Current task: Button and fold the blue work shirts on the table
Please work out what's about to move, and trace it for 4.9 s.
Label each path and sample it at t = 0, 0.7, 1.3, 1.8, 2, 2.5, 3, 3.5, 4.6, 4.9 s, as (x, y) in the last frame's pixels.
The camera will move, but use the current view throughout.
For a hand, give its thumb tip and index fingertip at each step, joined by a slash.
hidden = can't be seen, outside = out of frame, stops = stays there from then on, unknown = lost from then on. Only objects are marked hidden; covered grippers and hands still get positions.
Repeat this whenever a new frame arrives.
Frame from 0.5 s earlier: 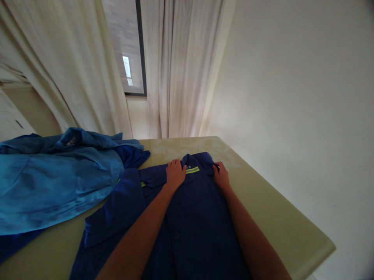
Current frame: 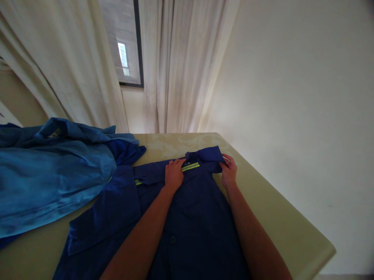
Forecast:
left hand: (179, 169)/(185, 160) (182, 168)/(188, 164) (184, 169)/(188, 162) (189, 171)/(191, 169) (190, 173)/(193, 169) (191, 173)/(193, 169) (194, 175)/(196, 169) (190, 171)/(192, 166) (182, 165)/(183, 162) (189, 170)/(191, 163)
right hand: (219, 163)/(221, 156) (211, 166)/(208, 164) (218, 164)/(217, 162) (215, 163)/(221, 158) (208, 162)/(210, 153) (207, 156)/(208, 154) (213, 167)/(214, 166) (205, 183)/(197, 176) (200, 189)/(195, 190) (207, 175)/(203, 169)

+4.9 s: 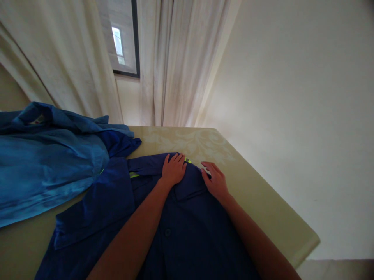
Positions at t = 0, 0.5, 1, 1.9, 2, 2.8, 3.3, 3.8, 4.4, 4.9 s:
navy blue work shirt: (171, 219) (172, 221) (161, 224) (160, 203) (159, 212) (159, 218) (164, 212) (164, 210) (164, 216) (166, 220)
left hand: (186, 163)/(188, 157) (185, 164)/(186, 156) (107, 167)/(107, 165) (116, 151)/(115, 135) (120, 175)/(122, 162) (104, 188)/(125, 175) (132, 159)/(133, 154) (141, 159)/(134, 146) outside/(127, 242) unknown
right hand: (204, 169)/(200, 163) (198, 175)/(195, 162) (191, 167)/(193, 165) (183, 140)/(185, 135) (182, 159)/(184, 149) (202, 193)/(200, 182) (203, 193)/(200, 183) (203, 193)/(199, 183) (216, 191)/(215, 183) (240, 235)/(245, 228)

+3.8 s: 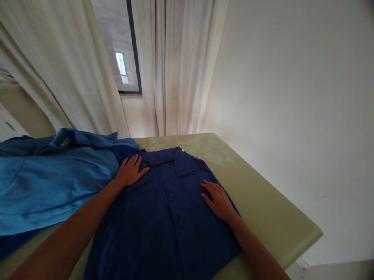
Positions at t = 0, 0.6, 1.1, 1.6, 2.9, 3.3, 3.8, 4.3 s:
navy blue work shirt: (169, 212) (162, 222) (168, 226) outside (149, 231) (133, 248) (132, 231) (124, 246)
left hand: (147, 167)/(140, 156) outside/(138, 236) unknown
right hand: (203, 193)/(200, 185) (215, 190)/(214, 184) (240, 230)/(246, 224) (245, 215)/(244, 218) (205, 188)/(209, 183) (197, 184)/(199, 183) (193, 179)/(196, 174) (165, 230)/(163, 202)

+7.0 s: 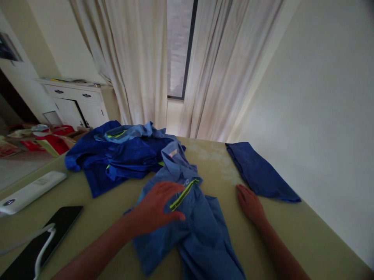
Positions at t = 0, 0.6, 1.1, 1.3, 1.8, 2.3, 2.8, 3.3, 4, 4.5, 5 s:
light blue work shirt with yellow stripe: (184, 214) (179, 204) (170, 227) (172, 227) (174, 195) (184, 186) (188, 179) (193, 180) (188, 196) (188, 185) (190, 183)
left hand: (182, 217)/(184, 191) (131, 153)/(135, 150) (133, 182)/(133, 178) (146, 185)/(143, 181) (131, 119)/(127, 114) (183, 142)/(182, 133) (167, 205)/(171, 208) (167, 199)/(169, 183) unknown
right hand: (239, 193)/(236, 187) (218, 206)/(215, 206) (217, 193)/(216, 190) (191, 178)/(190, 167) (260, 160)/(258, 155) (227, 157)/(229, 151) (216, 203)/(217, 200) (223, 187)/(227, 182) (251, 218)/(243, 216) (210, 177)/(214, 168) (219, 196)/(220, 194)

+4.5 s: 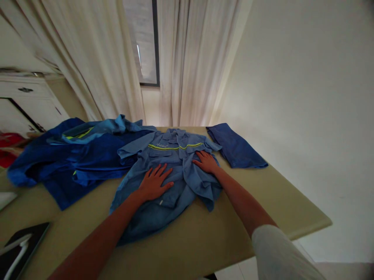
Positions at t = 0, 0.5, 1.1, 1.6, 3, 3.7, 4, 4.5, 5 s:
light blue work shirt with yellow stripe: (172, 173) (172, 170) (170, 178) (178, 186) (174, 179) (181, 176) (181, 175) (181, 178) (180, 179)
left hand: (172, 182)/(172, 169) (170, 175)/(173, 170) (190, 222)/(192, 228) (173, 181)/(172, 169) (190, 248)/(193, 247) (184, 162)/(184, 164) (183, 160)/(183, 162) (183, 159)/(185, 161) (176, 158)/(180, 158)
right hand: (194, 160)/(196, 152) (201, 176)/(203, 174) (246, 158)/(245, 167) (199, 185)/(200, 172) (183, 178)/(187, 175) (187, 171)/(184, 170) (186, 169)/(185, 170) (187, 167)/(188, 168) (186, 157)/(186, 154)

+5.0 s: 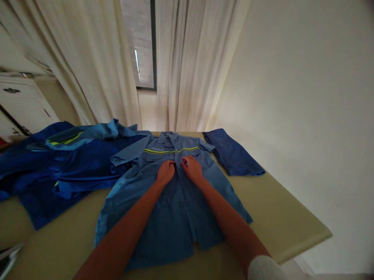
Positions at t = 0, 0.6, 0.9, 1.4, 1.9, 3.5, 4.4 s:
light blue work shirt with yellow stripe: (175, 188) (176, 184) (176, 185) (175, 186) (175, 184) (175, 202) (177, 197)
left hand: (171, 166)/(176, 165) (174, 159)/(174, 159) (173, 157)/(174, 157) (173, 158)/(174, 157) (174, 157)/(176, 155) (133, 250)/(144, 244) (179, 176)/(179, 173)
right hand: (182, 164)/(182, 161) (176, 162)/(176, 162) (176, 161)/(176, 162) (176, 161)/(177, 163) (179, 158)/(179, 160) (227, 202)/(226, 194) (186, 169)/(184, 170)

